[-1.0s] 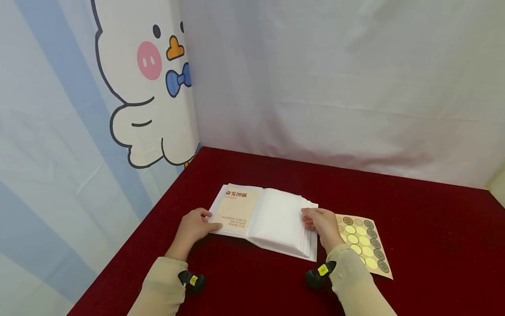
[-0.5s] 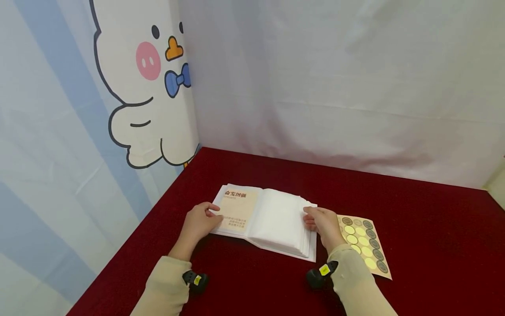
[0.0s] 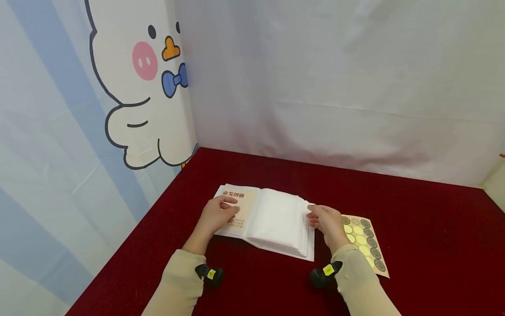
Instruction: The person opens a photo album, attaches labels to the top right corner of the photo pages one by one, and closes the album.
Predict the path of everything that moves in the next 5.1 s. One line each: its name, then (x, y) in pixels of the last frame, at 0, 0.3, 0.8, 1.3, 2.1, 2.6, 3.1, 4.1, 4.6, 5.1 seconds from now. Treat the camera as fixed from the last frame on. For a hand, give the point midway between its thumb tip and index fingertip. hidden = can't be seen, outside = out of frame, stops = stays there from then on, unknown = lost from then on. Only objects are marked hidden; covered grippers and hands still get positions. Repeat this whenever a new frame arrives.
left hand: (235, 203) (245, 200) (262, 199) (274, 199) (297, 202) (308, 205) (313, 208) (319, 213) (323, 215) (335, 220)
right hand: (303, 204) (307, 204) (313, 204) (321, 204) (339, 207) (346, 208) (355, 210) (366, 213) (365, 215) (362, 216)

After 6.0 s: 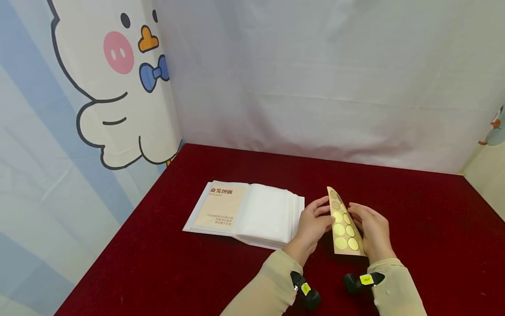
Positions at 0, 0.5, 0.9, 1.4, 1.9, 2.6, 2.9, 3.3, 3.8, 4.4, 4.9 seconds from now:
sheet of round gold stickers: (346, 226) (344, 226) (342, 225) (341, 225) (338, 225) (336, 225) (336, 228) (338, 232) (336, 235) (335, 236) (330, 236)
left hand: (325, 205) (327, 202) (329, 200) (329, 201) (325, 202) (315, 209) (312, 213) (312, 215) (311, 212) (307, 207) (303, 202)
right hand: (342, 199) (334, 198) (329, 197) (331, 196) (332, 194) (337, 193) (336, 193) (335, 193) (330, 198) (330, 199) (327, 197)

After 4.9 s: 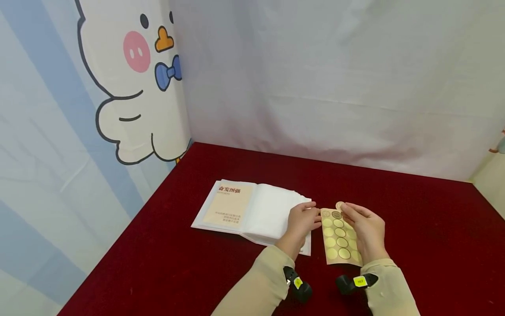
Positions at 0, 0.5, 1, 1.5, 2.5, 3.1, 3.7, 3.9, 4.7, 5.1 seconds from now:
round gold sticker: (340, 206) (336, 205) (333, 205) (332, 204) (329, 206) (325, 206) (323, 206) (322, 206) stops
left hand: (310, 204) (303, 201) (297, 199) (291, 198) (280, 193) (269, 191) (257, 188) (252, 188) (238, 187) (228, 188)
right hand: (334, 199) (331, 199) (328, 199) (327, 198) (324, 200) (320, 199) stops

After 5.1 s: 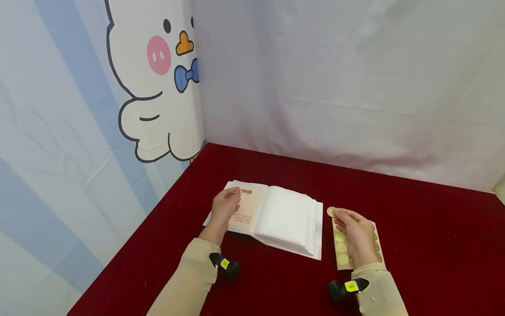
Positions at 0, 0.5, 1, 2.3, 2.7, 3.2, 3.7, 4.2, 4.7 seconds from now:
round gold sticker: (331, 212) (327, 212) (326, 211) (308, 202) (302, 197) (295, 194) (288, 192) (283, 190) (279, 190)
left hand: (238, 189) (232, 193) (235, 201) (238, 208) stops
right hand: (328, 205) (324, 205) (322, 205) (304, 198) (298, 194) (292, 191) (286, 188) (282, 186) (278, 187)

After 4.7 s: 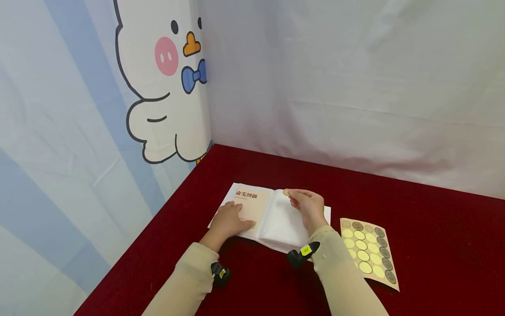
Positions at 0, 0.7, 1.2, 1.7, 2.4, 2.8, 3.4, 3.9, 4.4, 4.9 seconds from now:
round gold sticker: (286, 192) (281, 190) (276, 188) (272, 187) (267, 189) (265, 191) (265, 195) stops
right hand: (285, 188) (280, 187) (274, 185) (271, 183) (266, 184) (263, 187) (262, 191) stops

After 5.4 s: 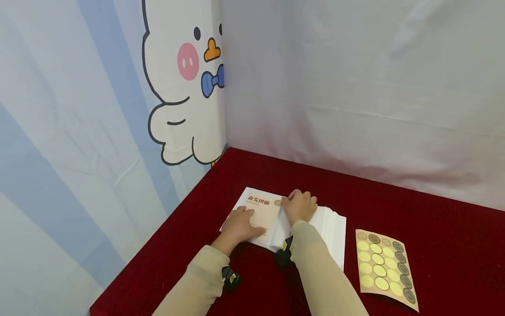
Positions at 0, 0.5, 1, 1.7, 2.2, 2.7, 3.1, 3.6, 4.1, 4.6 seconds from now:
white photo album: (282, 227) (282, 227) (282, 227) (282, 227) (282, 227) (281, 229) (284, 228) (286, 228) (293, 225) (303, 227)
left hand: (255, 217) (255, 217) (254, 215) (253, 214) (247, 211) (244, 210) (242, 204) (242, 189) (256, 185) (278, 186)
right hand: (281, 196) (291, 189) (304, 192) (317, 196) (328, 200) (333, 205) (336, 210) (336, 215) (339, 214) (341, 214)

